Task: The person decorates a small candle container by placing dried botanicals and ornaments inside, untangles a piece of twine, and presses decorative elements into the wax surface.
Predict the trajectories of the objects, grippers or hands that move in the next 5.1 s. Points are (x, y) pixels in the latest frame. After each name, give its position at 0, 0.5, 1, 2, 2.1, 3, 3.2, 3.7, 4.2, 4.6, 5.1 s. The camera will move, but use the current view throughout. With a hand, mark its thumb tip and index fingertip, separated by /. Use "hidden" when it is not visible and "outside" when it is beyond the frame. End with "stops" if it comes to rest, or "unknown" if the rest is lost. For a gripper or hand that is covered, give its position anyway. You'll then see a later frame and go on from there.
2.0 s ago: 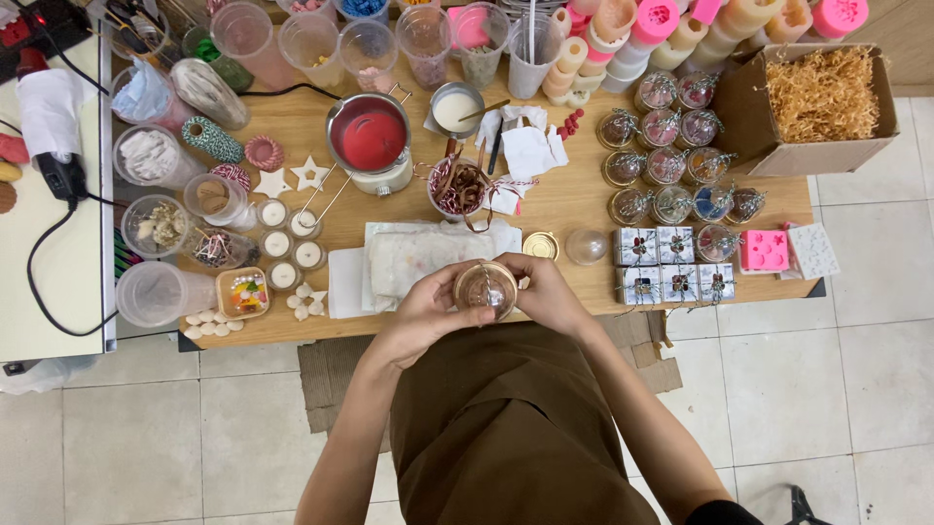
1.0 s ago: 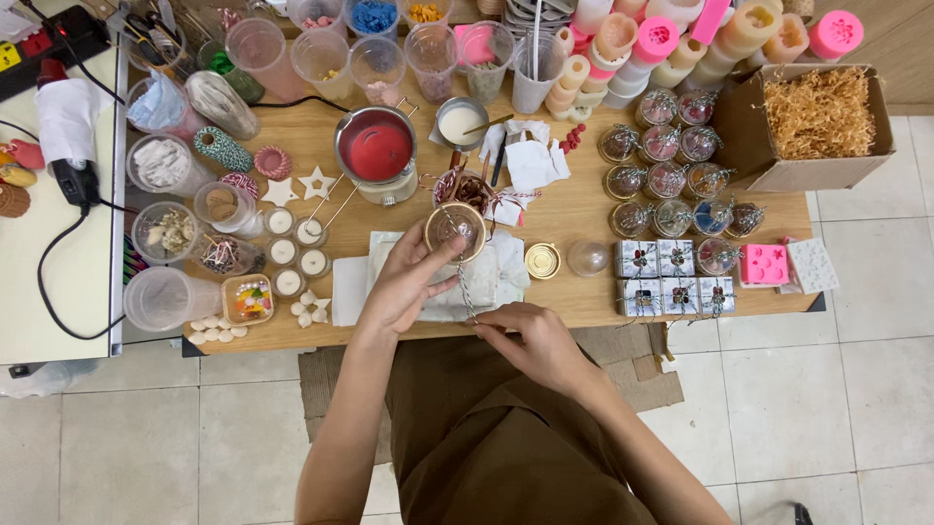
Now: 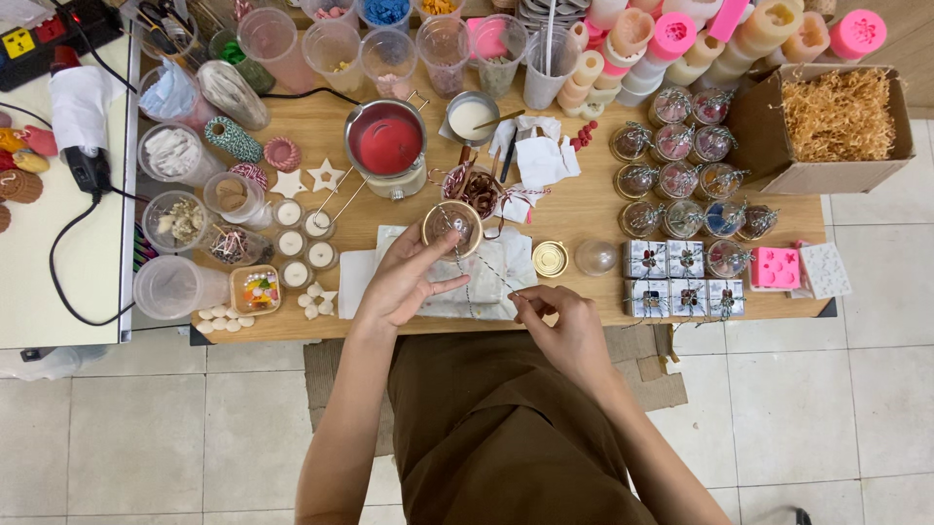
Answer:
clear-domed candle container with gold base: (452, 229) (465, 233) (466, 262) (481, 264) (482, 265) (486, 269) (488, 265) (488, 276) (476, 270) (466, 263) (471, 260)
green and white twine piece: (493, 271) (472, 277) (470, 282) (495, 262) (496, 263) (485, 274) (492, 277) (482, 273) (467, 265) (460, 261) (456, 262)
left hand: (452, 237)/(454, 217) (465, 242)/(471, 218) (463, 267)/(472, 249) (498, 282)/(486, 254) (502, 288)/(489, 255) (472, 295)/(474, 295) (481, 313)/(484, 313) (463, 277)/(464, 276) (446, 259)/(443, 261) (433, 260)/(430, 266) (443, 273)/(429, 259)
right hand: (516, 302)/(516, 296) (504, 288)/(493, 274) (495, 283)/(494, 284) (492, 269)/(510, 262) (494, 266)/(509, 258) (497, 261)/(510, 258) (501, 254)/(514, 256) (499, 265)/(511, 264) (484, 267)/(502, 266) (467, 264)/(498, 255) (495, 242)/(509, 241)

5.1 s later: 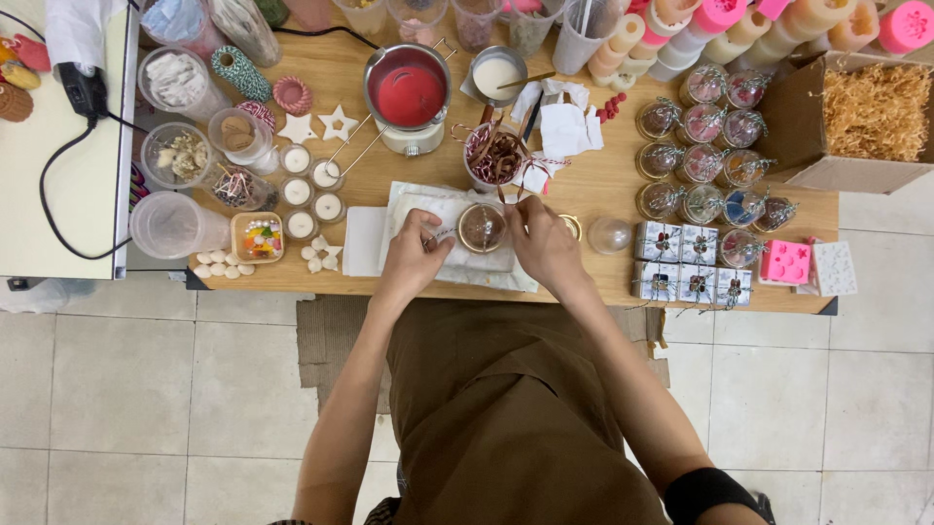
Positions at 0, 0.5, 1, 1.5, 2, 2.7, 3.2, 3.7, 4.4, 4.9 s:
green and white twine piece: (464, 230) (479, 228) (484, 228) (500, 215) (499, 198) (457, 233) (450, 230) (446, 228) (514, 204) (501, 200)
left hand: (450, 241)/(436, 225) (454, 248)/(431, 216) (442, 239)/(419, 231) (475, 210)/(476, 212) (483, 205)/(491, 185) (442, 237)/(440, 231) (429, 230)/(427, 229) (421, 223)/(418, 217) (506, 204)/(506, 180) (508, 207)/(504, 196)
right hand: (508, 212)/(520, 213) (539, 221)/(541, 216) (547, 215)/(546, 210) (548, 207)/(551, 196) (527, 202)/(523, 190) (477, 259)/(476, 203) (474, 255)/(475, 206) (466, 257)/(469, 204) (542, 197)/(551, 151) (517, 203)/(527, 161)

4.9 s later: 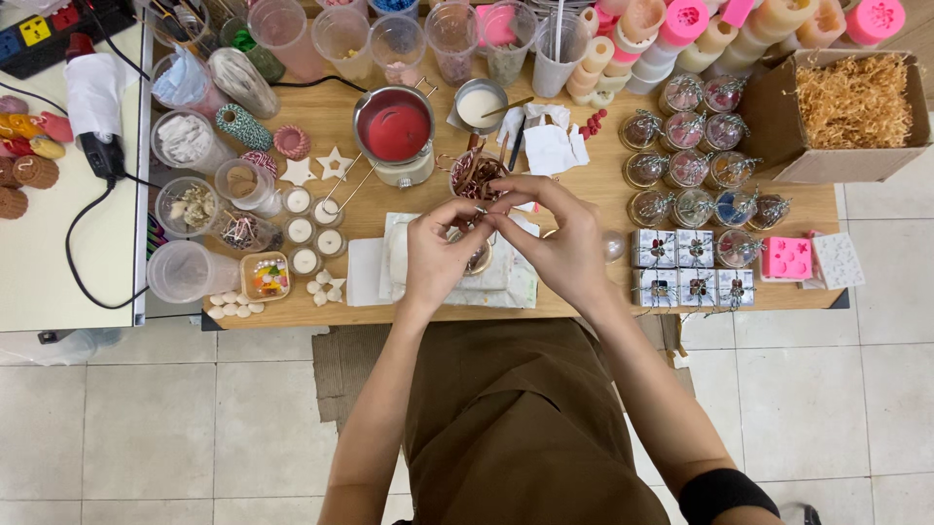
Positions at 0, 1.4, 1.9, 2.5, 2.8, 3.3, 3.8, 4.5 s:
green and white twine piece: (482, 217) (488, 228) (486, 234) (472, 244) (465, 248) (465, 249) (469, 250) (474, 251)
left hand: (492, 224)/(488, 214) (481, 240)/(479, 235) (475, 244)/(473, 239) (434, 262)/(426, 252) (436, 269)/(433, 261) (426, 275)/(423, 276) (431, 283)/(426, 286) (472, 276)/(460, 276)
right hand: (494, 219)/(499, 179) (491, 225)/(475, 213) (493, 227)/(487, 227) (536, 192)/(529, 199) (496, 236)/(493, 211) (497, 236)/(500, 226) (499, 245)/(499, 239) (500, 247)/(500, 238)

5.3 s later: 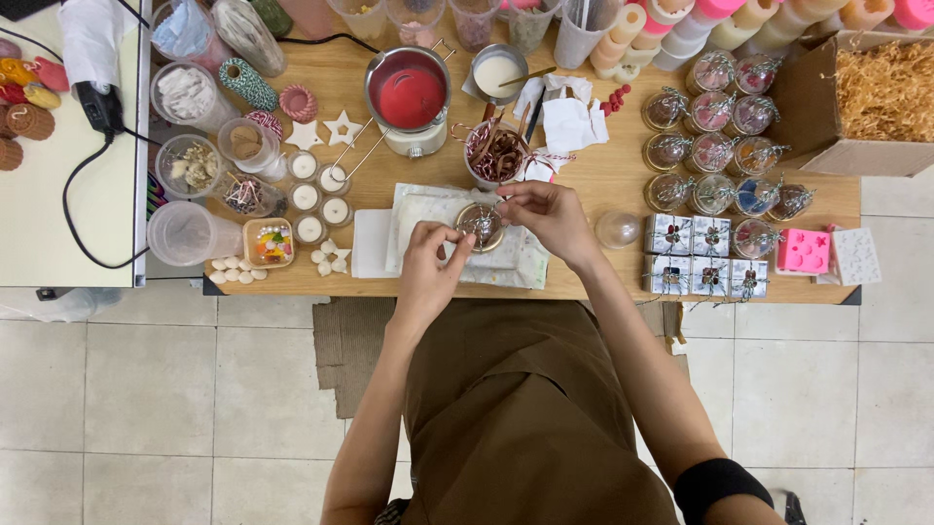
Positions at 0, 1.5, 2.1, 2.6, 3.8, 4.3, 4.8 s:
left hand: (472, 240)/(462, 245) (476, 210)/(486, 200) (489, 221)/(489, 210) (484, 219)/(489, 213) (484, 230)/(476, 223) stops
right hand: (508, 208)/(500, 194) (506, 208)/(500, 202) (501, 210)/(496, 197) (499, 217)/(488, 204) (501, 232)/(497, 201) (492, 219)/(490, 212) (486, 222)/(478, 214)

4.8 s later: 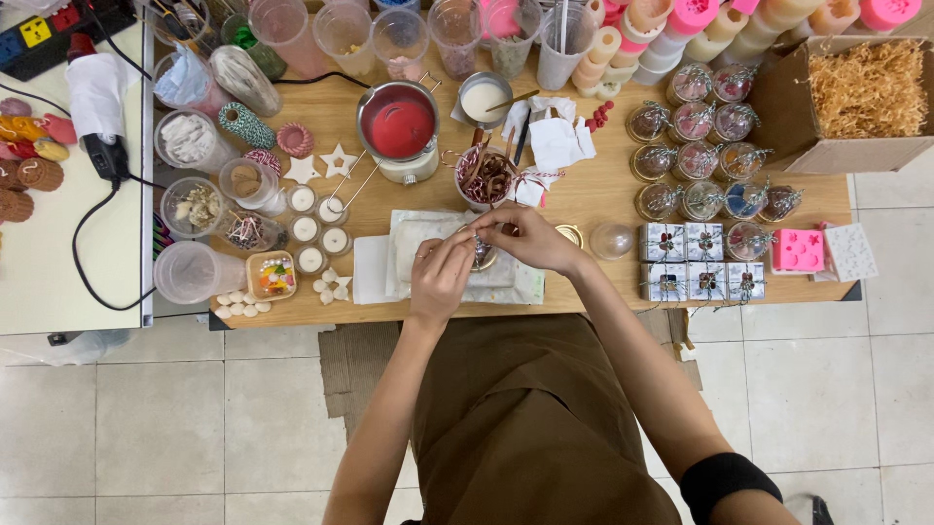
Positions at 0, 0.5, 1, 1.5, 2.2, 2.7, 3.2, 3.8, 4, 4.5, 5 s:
clear-domed candle container with gold base: (479, 251) (479, 251) (479, 251) (479, 251) (479, 251) (479, 251) (479, 251) (495, 242) (498, 244) (500, 249) (677, 240)
green and white twine piece: (479, 239) (478, 241) (477, 242) (477, 241) (474, 248) (477, 248) (482, 248) (489, 244) (490, 243) (495, 251) (669, 243)
left hand: (473, 248)/(471, 241) (469, 253)/(464, 248) (462, 257)/(458, 255) (463, 261)/(458, 254) (455, 251)/(450, 243) (464, 264)/(461, 254) (472, 269)/(465, 244) (475, 281)/(458, 230) (474, 278)/(460, 229) (465, 275)/(454, 228) (500, 275)/(497, 228)
right hand: (482, 237)/(474, 230) (493, 227)/(498, 221) (496, 219)/(503, 217) (500, 234)/(501, 213) (486, 268)/(478, 247) (490, 265)/(491, 252) (505, 252)/(509, 248) (487, 273)/(496, 223) (491, 280)/(498, 221) (498, 283)/(498, 226) (646, 284)/(683, 229)

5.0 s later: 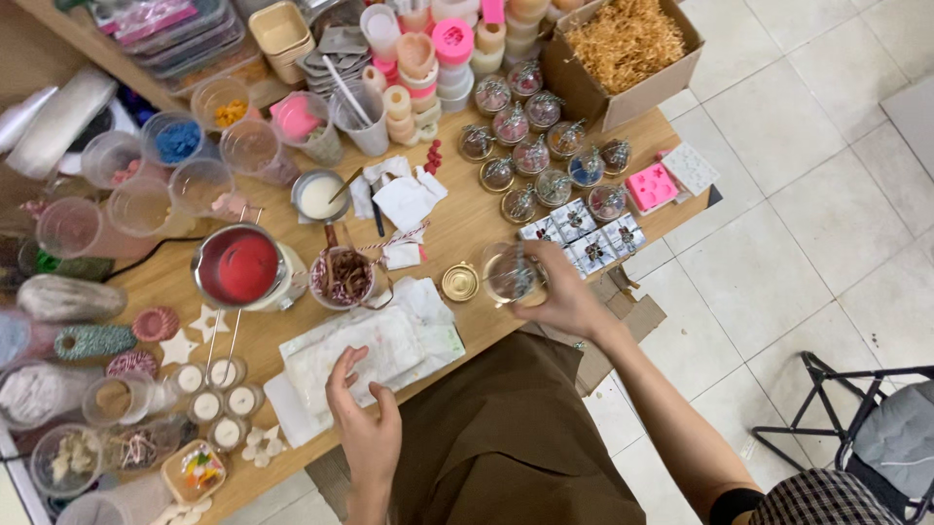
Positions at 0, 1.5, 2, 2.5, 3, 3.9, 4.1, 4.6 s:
clear-domed candle container with gold base: (509, 273) (635, 132) (629, 137) stops
green and white twine piece: (511, 270) (639, 130) (632, 134) stops
empty round gold base: (461, 281) (461, 281) (461, 281) (461, 281) (461, 281) (439, 275) (443, 269) (417, 278)
left hand: (376, 385)/(347, 348) (450, 319)/(454, 278) (451, 317)/(456, 277) (452, 313)/(456, 273) (458, 321)/(464, 279) (425, 399)/(426, 359) (412, 403)/(410, 364) (384, 404)/(380, 368)
right hand: (516, 311)/(519, 247) (625, 153)/(646, 123) (632, 161)/(645, 118) (651, 156)/(668, 118) (583, 198)/(592, 176) (444, 291)/(435, 256) (443, 289)/(439, 251) (420, 260)/(430, 239)

